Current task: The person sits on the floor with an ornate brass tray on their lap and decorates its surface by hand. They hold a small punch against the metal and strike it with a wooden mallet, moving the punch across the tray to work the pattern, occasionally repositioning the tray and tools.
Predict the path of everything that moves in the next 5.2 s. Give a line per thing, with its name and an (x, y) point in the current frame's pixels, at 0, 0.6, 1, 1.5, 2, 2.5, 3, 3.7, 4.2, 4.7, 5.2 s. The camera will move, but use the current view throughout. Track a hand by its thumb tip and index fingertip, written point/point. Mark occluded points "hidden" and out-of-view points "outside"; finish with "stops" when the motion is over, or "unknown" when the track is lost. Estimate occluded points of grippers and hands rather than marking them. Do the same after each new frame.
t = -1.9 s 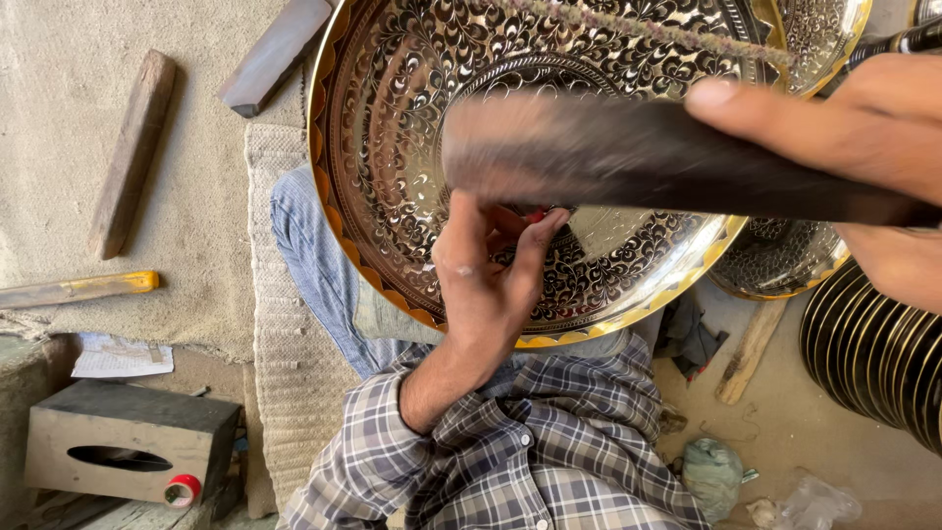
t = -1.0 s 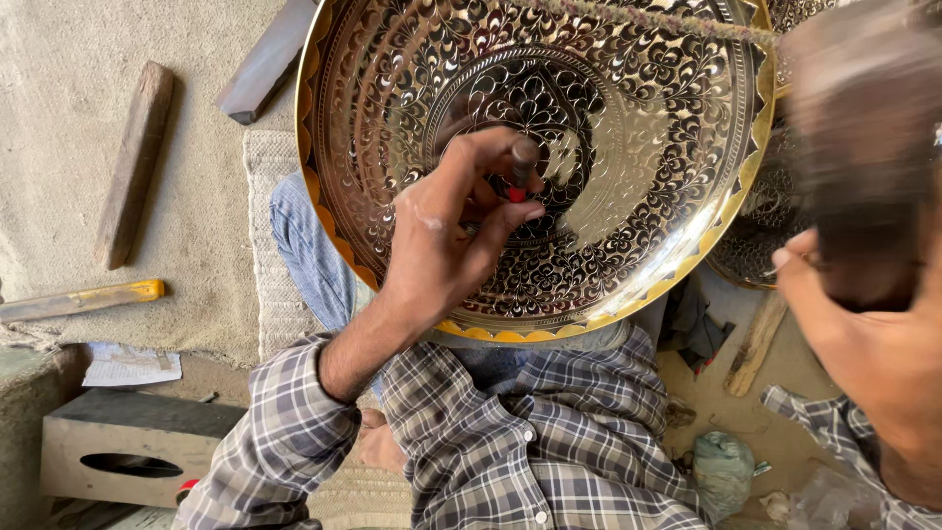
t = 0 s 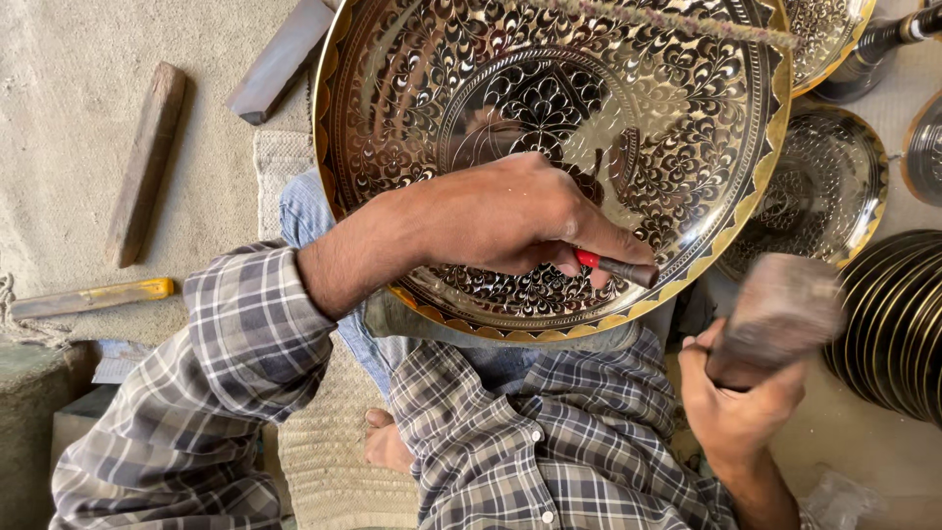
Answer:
dark wooden mallet: (768, 324) (792, 272) (747, 207) (694, 159) (731, 130) (883, 273) (756, 280) (832, 355) (775, 241) (675, 162) (741, 100)
small metal punch with red band: (611, 266) (611, 220) (590, 189) (537, 184) (551, 178) (583, 192) (604, 239) (604, 246) (590, 219) (511, 189) (544, 139)
left hand: (570, 262)/(647, 257) (578, 234)/(653, 203) (548, 210)/(596, 161) (534, 201)/(545, 147) (544, 196)/(554, 152) (566, 223)/(595, 169) (560, 227)/(642, 226) (572, 252)/(647, 234) (562, 230)/(612, 197) (526, 186)/(528, 162) (558, 154)/(541, 105)
right hand: (695, 332)/(759, 310) (728, 325)/(757, 308) (750, 276)/(802, 194) (793, 233)/(788, 135) (800, 220)/(805, 118) (782, 291)/(803, 292) (695, 320)/(788, 263) (726, 330)/(869, 332) (724, 296)/(782, 241) (783, 235)/(756, 115) (848, 171)/(829, 65)

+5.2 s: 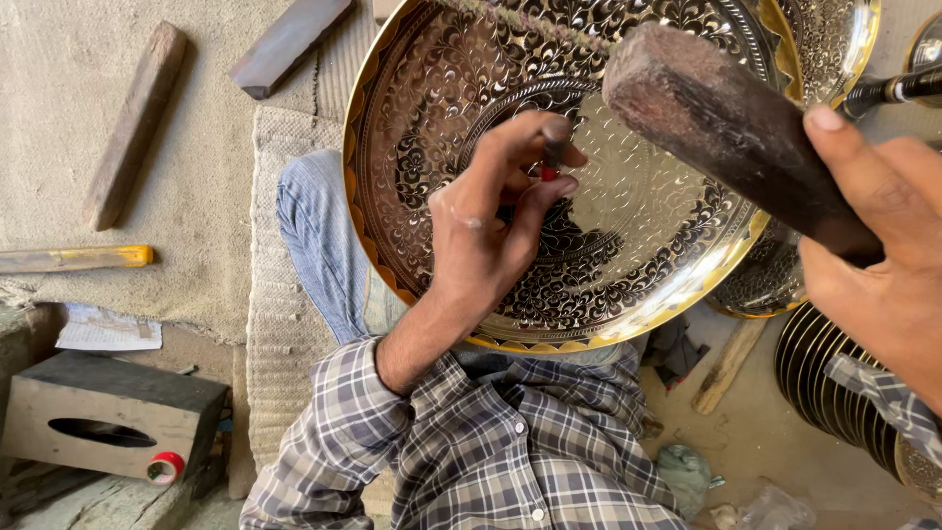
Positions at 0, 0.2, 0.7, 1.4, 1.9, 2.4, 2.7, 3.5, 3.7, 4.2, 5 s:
dark wooden mallet: (739, 140) (818, 101) (701, 123) (783, 145) (863, 194) (739, 206) (906, 132) (832, 187) (879, 288) (729, 165) (761, 243)
small metal punch with red band: (552, 155) (548, 158) (542, 182) (609, 169) (625, 197) (538, 159) (518, 163) (630, 203) (629, 216) (576, 170) (642, 214)
left hand: (563, 169)/(555, 123) (557, 173)/(547, 130) (552, 186)/(526, 160) (589, 195)/(620, 140) (597, 211)/(659, 172) (551, 156)/(550, 114) (543, 181)/(514, 138) (598, 217)/(662, 181) (595, 227)/(667, 202) (556, 175)/(594, 136) (600, 216)/(662, 200)
right hand: (825, 218)/(824, 123) (823, 210)/(815, 114) (822, 168)/(758, 82) (839, 224)/(870, 143) (778, 274)/(893, 206) (779, 267)/(828, 205) (826, 197)/(842, 181) (798, 276)/(899, 192) (776, 286)/(878, 221) (776, 238)/(827, 137) (744, 300)/(822, 250)

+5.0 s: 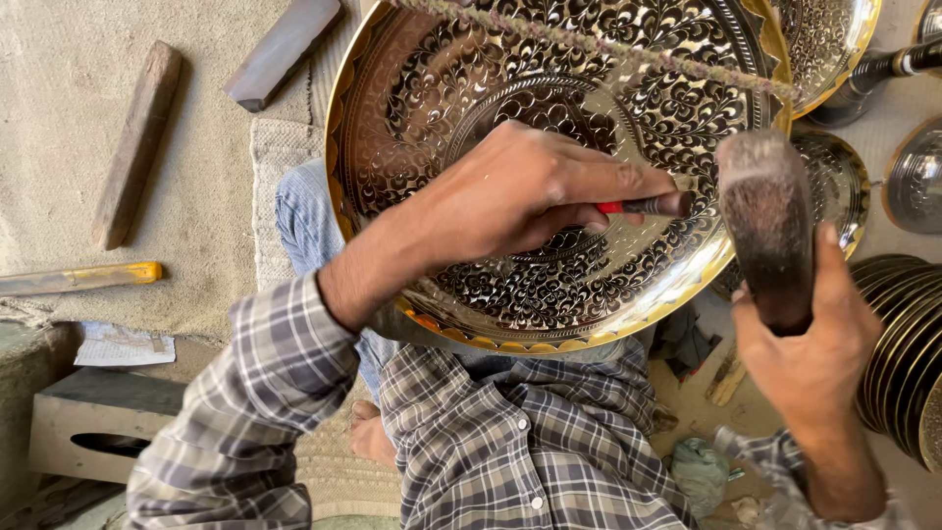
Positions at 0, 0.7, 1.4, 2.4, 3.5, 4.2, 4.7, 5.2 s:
dark wooden mallet: (768, 228) (845, 222) (796, 77) (737, 266) (676, 137) (797, 141) (873, 193) (729, 251)
small metal punch with red band: (642, 206) (639, 209) (521, 174) (633, 230) (521, 189) (598, 172) (629, 198) (631, 241)
left hand: (599, 210)/(662, 191) (598, 220)/(661, 189) (543, 187)/(519, 156) (607, 223)/(665, 220) (532, 189)/(510, 169) (578, 194)/(612, 153) (597, 214)/(648, 184) (559, 220)/(625, 233)
right hand: (755, 287)/(832, 233) (755, 286)/(823, 235) (833, 168)/(824, 103) (742, 293)/(831, 260) (853, 144)/(703, 96) (832, 231)/(881, 172) (771, 264)/(882, 205) (733, 296)/(791, 260)

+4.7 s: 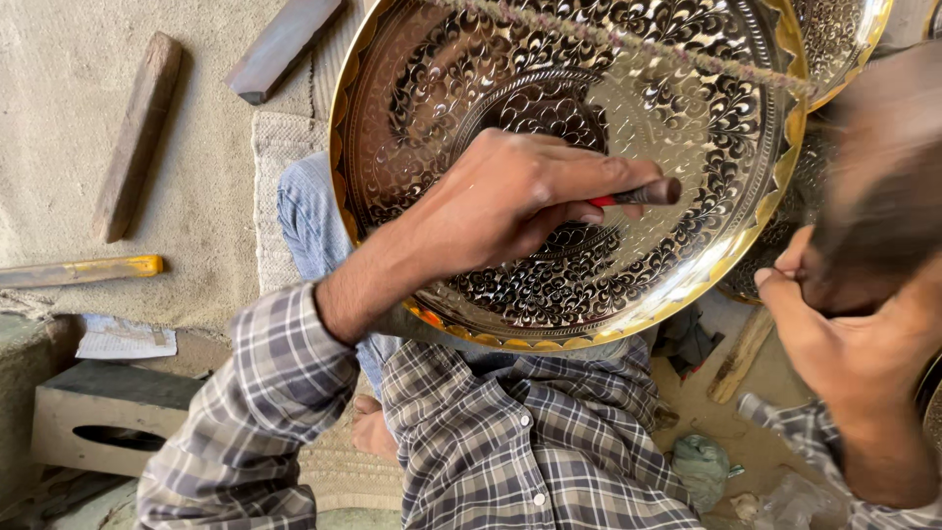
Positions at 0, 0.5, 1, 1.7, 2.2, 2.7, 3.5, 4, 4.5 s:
dark wooden mallet: (880, 191) (733, 248) (869, 132) (808, 197) (761, 206) (763, 175) (674, 105) (713, 97) hidden
small metal punch with red band: (633, 194) (634, 237) (557, 153) (639, 219) (618, 178) (612, 175) (518, 178) (551, 156) (587, 169)
left hand: (600, 210)/(652, 181) (562, 216)/(628, 230) (563, 182)/(562, 133) (587, 233)/(658, 196) (580, 193)/(648, 164) (575, 202)/(627, 145) (539, 187)/(517, 172) (559, 178)/(551, 136) (577, 193)/(598, 157)
right hand: (775, 262)/(890, 204) (736, 293)/(796, 259) (812, 241)/(869, 160) (761, 269)/(851, 201) (750, 278)/(831, 188) (801, 250)/(833, 250) (804, 111)/(729, 64) (851, 162)/(801, 72) unknown

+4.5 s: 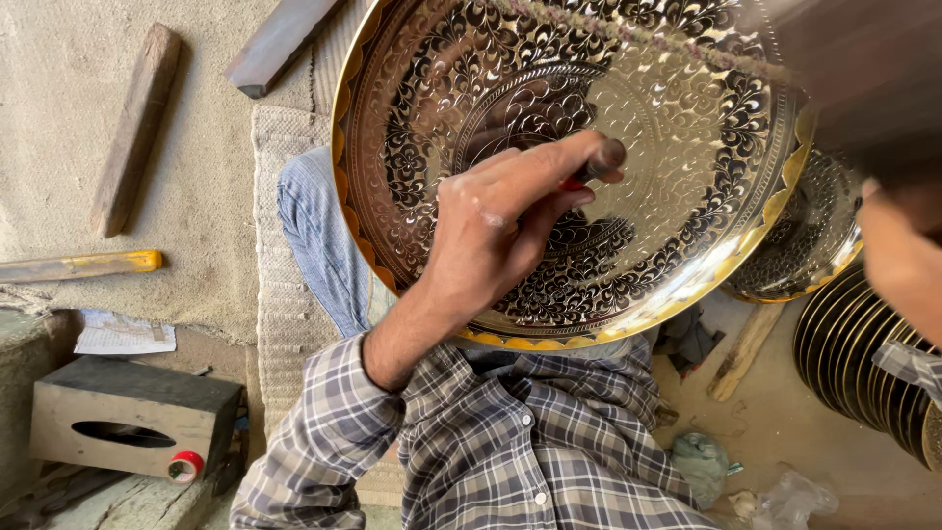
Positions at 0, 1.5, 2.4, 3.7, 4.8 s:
dark wooden mallet: hidden (896, 246) (914, 158) (834, 126) (715, 271)
small metal punch with red band: (592, 166) (523, 98) (592, 130) (592, 146) (619, 240)
left hand: (580, 191)/(603, 154) (544, 138)/(530, 75) (573, 157)/(598, 92) (573, 174)/(595, 115) (577, 231)/(666, 226)

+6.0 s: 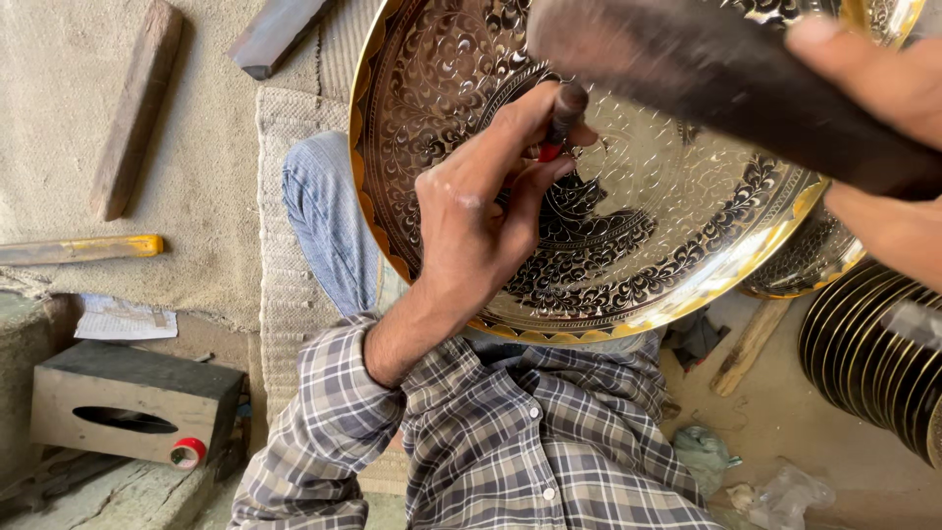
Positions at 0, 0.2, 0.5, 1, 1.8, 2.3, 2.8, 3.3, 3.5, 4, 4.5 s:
dark wooden mallet: (736, 85) (906, 53) (794, 69) (678, 114) (693, 30) (682, 73) (698, 98) (750, 72) (766, 78) (756, 58) (688, 102)
small metal punch with red band: (559, 125) (552, 131) (532, 141) (507, 173) (483, 171) (513, 153) (557, 159) (570, 146) (597, 153) (540, 142) (529, 164)
left hand: (559, 153)/(558, 96) (555, 153)/(556, 107) (543, 155)/(532, 117) (524, 169)/(477, 162) (532, 175)/(483, 165) (547, 166)/(509, 143) (563, 168)/(557, 133) (574, 164)/(575, 121) (565, 180)/(589, 133) (553, 164)/(548, 119) (543, 170)/(527, 133)
right hand: (834, 173)/(824, 76) (847, 164)/(832, 72) (837, 160)/(805, 78) (814, 142)/(753, 79) (763, 85)/(724, 98) (780, 160)/(759, 92) (806, 165)/(782, 81) (829, 165)/(813, 68) (839, 169)/(825, 71) (848, 147)/(823, 55) (812, 147)/(783, 72)

